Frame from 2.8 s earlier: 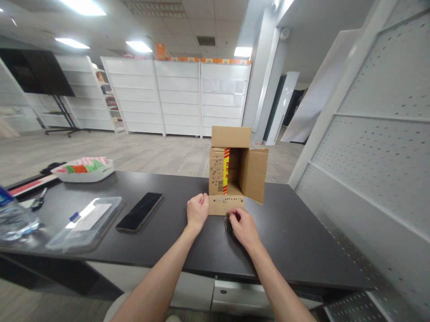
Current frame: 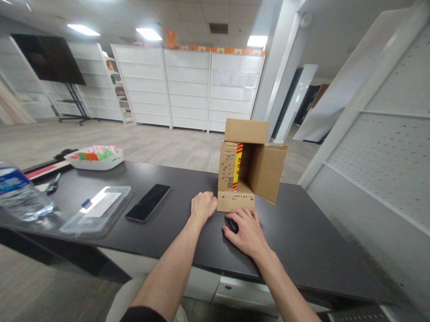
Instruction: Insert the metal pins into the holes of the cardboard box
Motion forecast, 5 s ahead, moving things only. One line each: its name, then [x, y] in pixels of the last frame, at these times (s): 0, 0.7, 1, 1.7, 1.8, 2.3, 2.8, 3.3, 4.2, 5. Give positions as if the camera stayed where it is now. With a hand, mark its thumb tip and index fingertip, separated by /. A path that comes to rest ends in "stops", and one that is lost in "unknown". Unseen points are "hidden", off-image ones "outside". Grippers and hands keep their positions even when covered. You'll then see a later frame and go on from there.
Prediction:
thin metal pin: hidden hidden hidden hidden [234, 213] [241, 203] [239, 194] [238, 197] [237, 197] [234, 198]
right hand: [225, 227]/[225, 219] [224, 226]/[225, 221] [225, 223]/[225, 220] [234, 214]/[229, 216] [236, 212]/[229, 214] [248, 199]/[240, 202] [249, 189]/[243, 190] [247, 195]/[241, 194] [244, 196]/[240, 195] [237, 201]/[233, 199]

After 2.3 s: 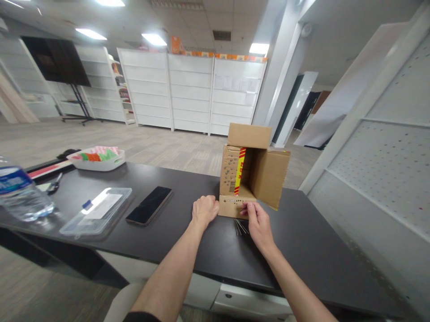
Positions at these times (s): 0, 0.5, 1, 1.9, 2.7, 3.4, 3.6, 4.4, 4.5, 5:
thin metal pin: [243, 207] [242, 198] [240, 201] [240, 202] [236, 202] stops
right hand: [250, 204]/[242, 206] [252, 194]/[245, 195] [250, 200]/[243, 199] [247, 201]/[242, 199] [239, 206]/[235, 203] [240, 205]/[234, 201] [240, 205]/[234, 200] [240, 205]/[236, 202] stops

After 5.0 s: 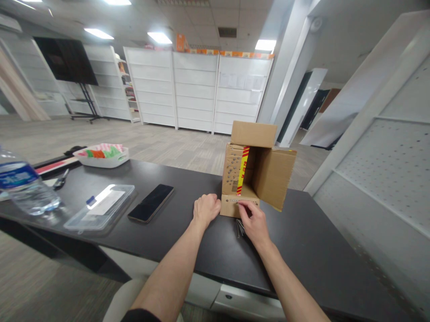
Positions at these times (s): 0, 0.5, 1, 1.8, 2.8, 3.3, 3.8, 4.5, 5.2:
thin metal pin: hidden hidden hidden hidden [249, 205] [247, 204] [245, 203] [241, 203] [241, 201]
right hand: [242, 206]/[237, 204] [242, 206]/[237, 203] [243, 216]/[236, 209] [236, 226]/[231, 230] [247, 206]/[249, 207] [246, 205]/[247, 204] [246, 204]/[246, 204] [241, 205]/[240, 202] [243, 201]/[241, 199]

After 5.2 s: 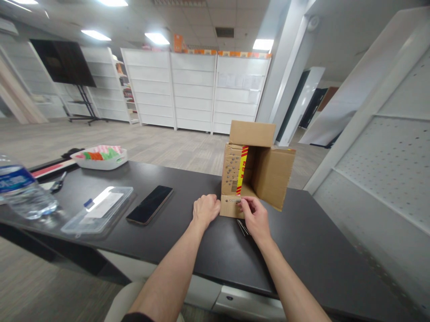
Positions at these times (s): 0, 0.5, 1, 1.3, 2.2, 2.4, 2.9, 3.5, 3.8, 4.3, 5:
right hand: [242, 201]/[241, 199] [242, 200]/[241, 200] [242, 200]/[242, 201] [244, 202]/[242, 201] [243, 207]/[238, 202] [242, 207]/[237, 202] [243, 207]/[238, 202] [243, 207]/[238, 202] [242, 207]/[237, 202] [240, 208]/[235, 201] [236, 212]/[230, 202]

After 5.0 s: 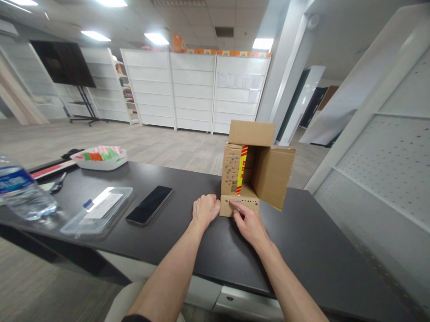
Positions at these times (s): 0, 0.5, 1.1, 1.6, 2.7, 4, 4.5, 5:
thin metal pin: hidden hidden hidden hidden [226, 224] [229, 222] [241, 212] [246, 205]
right hand: [236, 212]/[229, 202] [236, 212]/[230, 201] [241, 213]/[233, 212] [240, 216]/[232, 215] [232, 226]/[223, 222] [237, 220]/[235, 222] [243, 211]/[242, 210] [247, 205]/[246, 203]

